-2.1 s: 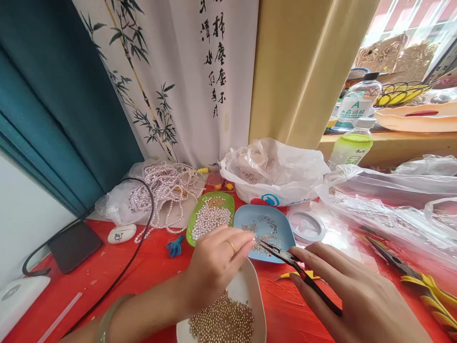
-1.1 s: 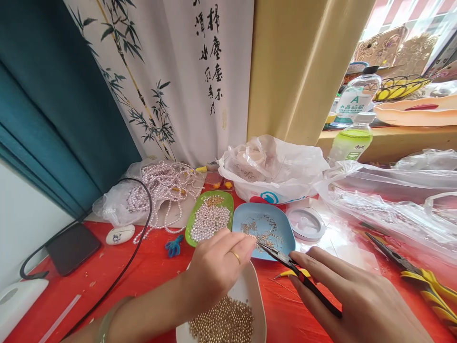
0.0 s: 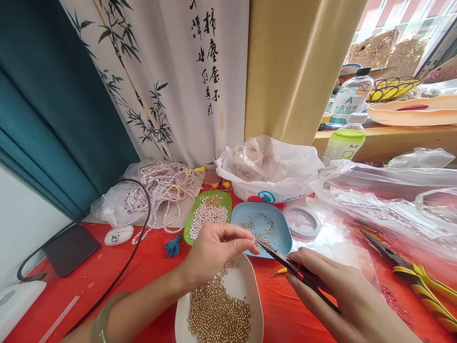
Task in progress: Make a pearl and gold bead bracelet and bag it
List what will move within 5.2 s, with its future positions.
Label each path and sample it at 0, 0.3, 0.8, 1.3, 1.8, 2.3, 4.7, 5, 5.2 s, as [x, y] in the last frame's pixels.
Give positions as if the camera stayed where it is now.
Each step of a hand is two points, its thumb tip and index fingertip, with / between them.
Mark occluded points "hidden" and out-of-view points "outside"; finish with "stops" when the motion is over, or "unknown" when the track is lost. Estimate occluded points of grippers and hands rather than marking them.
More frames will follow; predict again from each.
pearl and gold bead bracelet: [220, 273] [218, 276] [218, 278] [221, 277] [222, 275] [222, 276] [222, 287] [221, 288] [219, 280]
left hand: [253, 241]/[256, 243] [253, 240]/[257, 243] [252, 239]/[258, 240] [254, 240]/[257, 235] [254, 241]/[258, 235] [256, 243]/[260, 238] [259, 248]/[258, 245] [259, 249]/[259, 245] [257, 241]/[260, 236]
right hand: [294, 273]/[291, 285] [292, 272]/[286, 275] [291, 270]/[285, 276] [292, 270]/[287, 281] [293, 266]/[288, 272] [292, 267]/[288, 274] unknown

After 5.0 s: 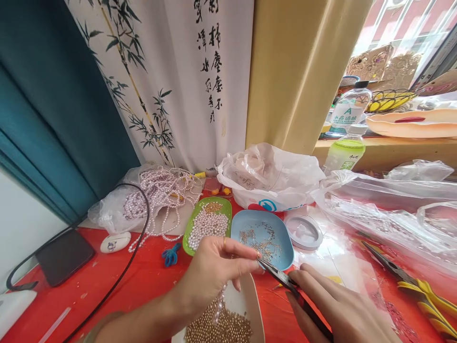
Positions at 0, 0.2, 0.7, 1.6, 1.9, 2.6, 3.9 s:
black-handled pliers: hidden [297, 277] outside stops
pearl and gold bead bracelet: [221, 303] [218, 294] [223, 295] outside outside outside outside
left hand: [261, 263]/[260, 258] [258, 254]/[261, 248] [255, 257]/[269, 250] outside outside/[301, 324] outside [208, 222]/[212, 221]

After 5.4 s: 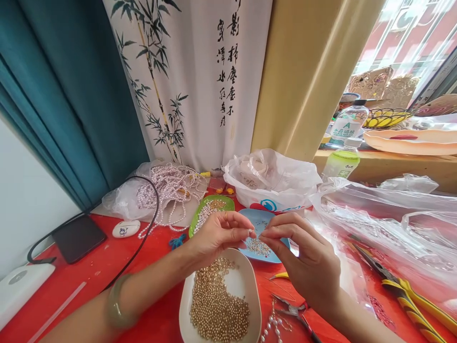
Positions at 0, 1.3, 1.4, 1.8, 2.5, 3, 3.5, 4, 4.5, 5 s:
pearl and gold bead bracelet: [272, 329] [272, 329] [272, 329] [272, 329] [272, 329] [272, 329] outside outside stops
single pearl bead: [252, 233] [255, 245] [255, 246] [257, 249] hidden hidden hidden hidden hidden hidden
left hand: [253, 233]/[250, 229] [257, 244]/[254, 241] [258, 245]/[254, 242] [262, 252]/[256, 247] [263, 252]/[272, 247] [278, 314]/[272, 319] [274, 333]/[261, 319] [270, 300]/[265, 307] [275, 299]/[267, 301] [270, 298]/[270, 308]
right hand: [266, 232]/[264, 240] [256, 249]/[262, 260] [258, 248]/[263, 260] [253, 249]/[265, 263] [267, 241]/[272, 247] [305, 282]/[318, 293] [299, 306]/[314, 315] [297, 305]/[310, 314] [298, 307]/[312, 319] [296, 312]/[310, 321]

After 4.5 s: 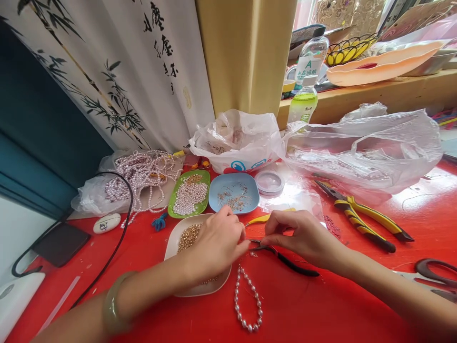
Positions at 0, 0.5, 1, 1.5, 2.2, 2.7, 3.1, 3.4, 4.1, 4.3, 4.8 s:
pearl and gold bead bracelet: [248, 298] [248, 298] [242, 264] [235, 259] [231, 268] [233, 270] [234, 271] [234, 272] [235, 275] [236, 275] [239, 272]
left hand: [247, 239]/[241, 242] [241, 239]/[243, 246] [240, 228]/[236, 228] [234, 225]/[231, 224] [236, 228]/[234, 227] [240, 233]/[233, 233] [240, 234]/[234, 233] [242, 236]/[236, 234] [242, 235]/[235, 233] [242, 236]/[235, 232] [245, 237]/[245, 238]
right hand: [262, 238]/[273, 243] [261, 243]/[272, 246] [243, 243]/[253, 247] [233, 240]/[245, 244] [235, 245]/[247, 252] [235, 245]/[248, 252] [236, 247]/[248, 253] [237, 247]/[249, 254] [234, 251]/[249, 255] [236, 246]/[248, 252] [241, 240]/[249, 249]

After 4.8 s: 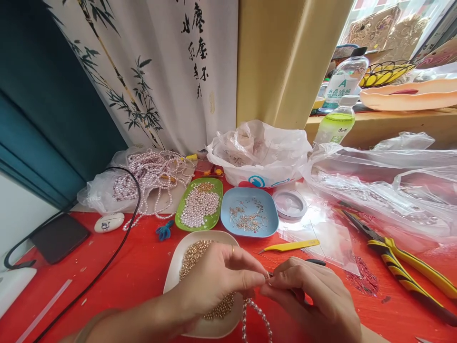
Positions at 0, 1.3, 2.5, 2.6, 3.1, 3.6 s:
black-handled pliers: [303, 290] [304, 297] [297, 256] [296, 253] [354, 210] [378, 188]
pearl and gold bead bracelet: [257, 321] outside hidden hidden hidden [244, 311]
left hand: [269, 278]/[267, 276] [276, 298]/[270, 290] [307, 336]/[288, 320] [307, 339]/[289, 323] outside/[294, 331] [264, 252]/[255, 246]
right hand: [264, 281]/[275, 296] [287, 279]/[291, 269] [294, 258]/[290, 248] [296, 255]/[289, 247] [359, 206]/[333, 201] [380, 194]/[334, 182]

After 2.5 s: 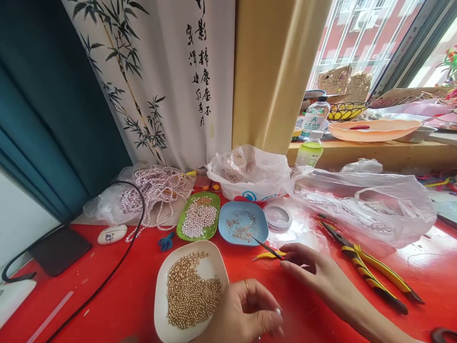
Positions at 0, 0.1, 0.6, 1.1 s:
black-handled pliers: [281, 257] [281, 255] [320, 218] [327, 200]
left hand: [287, 316]/[274, 310] [287, 319]/[275, 312] [292, 327]/[278, 316] [254, 250]/[247, 247]
right hand: [279, 259]/[277, 253] [280, 256]/[276, 253] [324, 215]/[306, 212] [328, 204]/[303, 196]

